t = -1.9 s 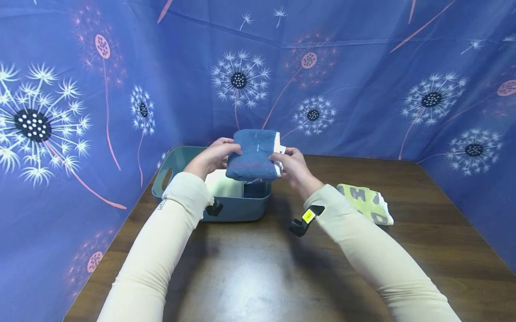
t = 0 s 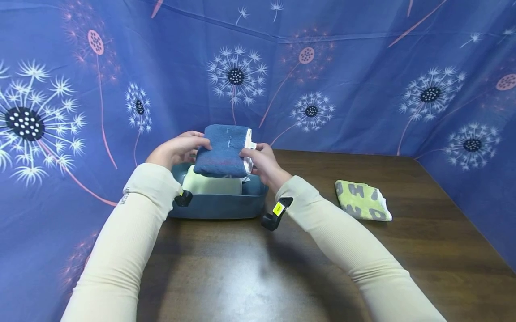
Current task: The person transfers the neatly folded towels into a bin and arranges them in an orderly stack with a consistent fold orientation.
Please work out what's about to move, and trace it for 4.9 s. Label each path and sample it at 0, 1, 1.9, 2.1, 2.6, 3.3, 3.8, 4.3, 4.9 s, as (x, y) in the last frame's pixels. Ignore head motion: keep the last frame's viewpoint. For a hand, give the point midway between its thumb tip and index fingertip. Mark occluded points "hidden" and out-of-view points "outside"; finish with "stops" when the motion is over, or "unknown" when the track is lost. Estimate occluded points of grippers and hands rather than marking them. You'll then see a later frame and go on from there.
folded blue towel: (224, 151) (217, 148) (215, 178) stops
left hand: (211, 141) (204, 138) (205, 143) (210, 142) (224, 141) (247, 141) (262, 144) (278, 145) (297, 150)
right hand: (250, 150) (243, 146) (250, 152) (254, 149) (262, 145) (275, 144) (287, 142) (302, 140) (316, 138)

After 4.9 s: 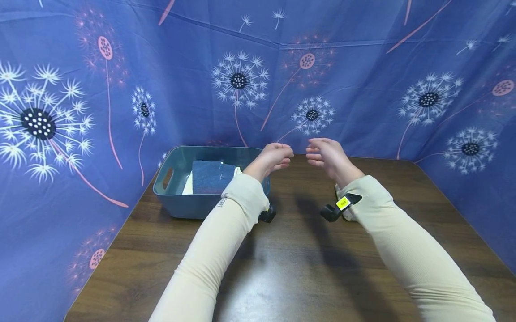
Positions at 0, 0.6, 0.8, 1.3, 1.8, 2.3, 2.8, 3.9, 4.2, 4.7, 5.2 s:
yellow-green towel with gray letters: (342, 201) (342, 201) (342, 201) (342, 201) (342, 201) (367, 197) (365, 196) (365, 196) (366, 196) (369, 193) (369, 189)
left hand: (297, 152) (319, 159) (326, 161) (342, 167) (346, 178) (350, 187) (350, 195) (350, 199) (351, 198) (353, 194) (353, 188)
right hand: (316, 140) (338, 142) (343, 143) (355, 147) (371, 161) (384, 168) (387, 183) (379, 203) (380, 203) (382, 198) (385, 192)

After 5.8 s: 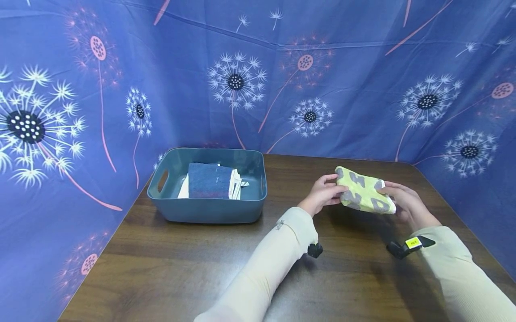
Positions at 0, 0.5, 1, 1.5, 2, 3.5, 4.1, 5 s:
yellow-green towel with gray letters: (364, 191) (364, 184) (362, 179) (357, 171) (349, 164) (318, 152) (300, 149) hidden
left hand: (351, 183) (350, 175) (347, 170) (341, 161) (332, 153) (302, 140) (284, 137) unknown
right hand: (385, 188) (384, 180) (384, 175) (379, 166) (372, 158) (345, 144) (328, 140) unknown

